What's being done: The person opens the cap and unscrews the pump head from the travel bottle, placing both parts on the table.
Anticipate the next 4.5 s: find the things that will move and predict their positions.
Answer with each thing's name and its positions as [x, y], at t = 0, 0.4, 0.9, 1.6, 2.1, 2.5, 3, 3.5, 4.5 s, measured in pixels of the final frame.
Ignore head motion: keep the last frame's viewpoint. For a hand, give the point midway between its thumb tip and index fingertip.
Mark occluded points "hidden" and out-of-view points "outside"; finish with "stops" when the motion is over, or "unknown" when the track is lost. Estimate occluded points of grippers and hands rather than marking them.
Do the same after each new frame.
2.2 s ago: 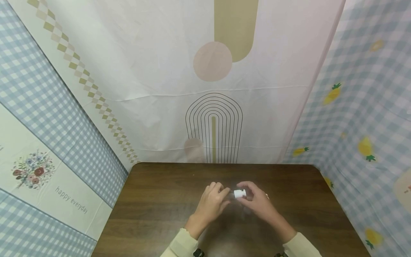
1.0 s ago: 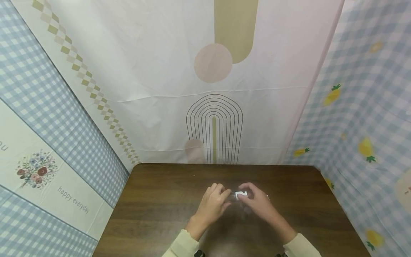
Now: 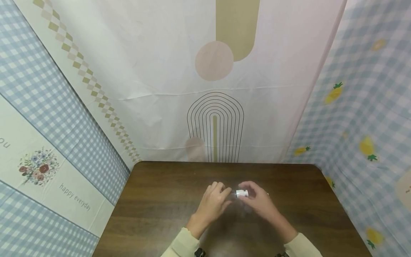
white pump head: [242, 193] [241, 194] [241, 193] [242, 195] [242, 192] [245, 191] [254, 190] [263, 192] [271, 207]
right hand: [240, 191] [242, 192] [241, 194] [241, 193] [241, 192] [244, 191] [252, 188] [263, 188] [273, 205]

